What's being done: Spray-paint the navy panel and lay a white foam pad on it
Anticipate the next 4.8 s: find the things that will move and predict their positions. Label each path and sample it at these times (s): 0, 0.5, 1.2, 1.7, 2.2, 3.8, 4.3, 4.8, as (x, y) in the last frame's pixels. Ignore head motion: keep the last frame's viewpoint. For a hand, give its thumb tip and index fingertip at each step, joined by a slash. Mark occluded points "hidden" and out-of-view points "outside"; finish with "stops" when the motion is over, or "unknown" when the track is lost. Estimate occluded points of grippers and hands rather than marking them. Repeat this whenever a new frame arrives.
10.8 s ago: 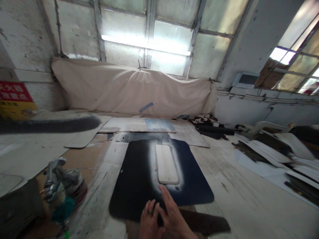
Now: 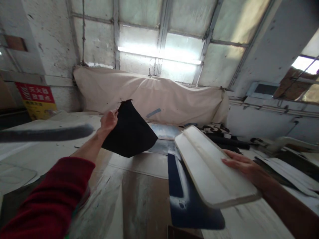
black masking sheet: (129, 133) (154, 126) (160, 140) (156, 140) (147, 143) (138, 145) (152, 136) (158, 158)
olive bag with white padded base: hidden (172, 166) (173, 171) (173, 171) (171, 173) (172, 173) (175, 173) (177, 173)
left hand: (119, 113)/(117, 112) (136, 121)/(137, 118) (142, 137)/(143, 134) (142, 139)/(140, 136) (138, 141)/(137, 141) (132, 143)/(132, 141) (151, 144)/(154, 143) (162, 183)/(165, 184)

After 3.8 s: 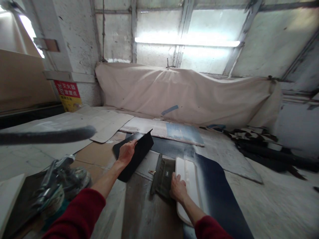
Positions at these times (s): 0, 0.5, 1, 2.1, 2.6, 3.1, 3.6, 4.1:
black masking sheet: (136, 153) (156, 142) (167, 174) (154, 188) (158, 183) (159, 178) (161, 176) (161, 176)
olive bag with white padded base: (185, 188) (190, 189) (193, 190) (190, 190) (191, 187) (190, 183) (189, 187) (189, 189)
left hand: (136, 143)/(137, 141) (159, 148)/(163, 146) (170, 204)/(174, 206) outside (142, 158)/(138, 153) (144, 151)/(142, 150) (152, 169)/(154, 161) outside/(170, 210)
right hand: (176, 189)/(174, 174) (191, 184)/(189, 175) (194, 183)/(189, 179) (184, 185)/(182, 175) (187, 185)/(184, 174) (185, 184)/(183, 174) (182, 184)/(180, 174) (181, 184)/(180, 175)

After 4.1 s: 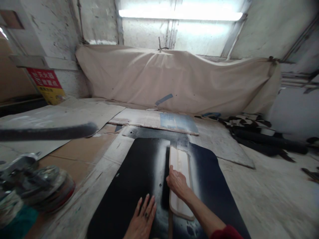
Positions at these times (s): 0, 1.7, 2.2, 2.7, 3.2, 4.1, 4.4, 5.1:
right hand: (172, 176)/(171, 167) (175, 147)/(172, 146) (173, 146)/(170, 146) (174, 149)/(171, 146) (173, 151)/(171, 148) (172, 151)/(171, 151) (171, 154)/(169, 155) (174, 165)/(171, 164)

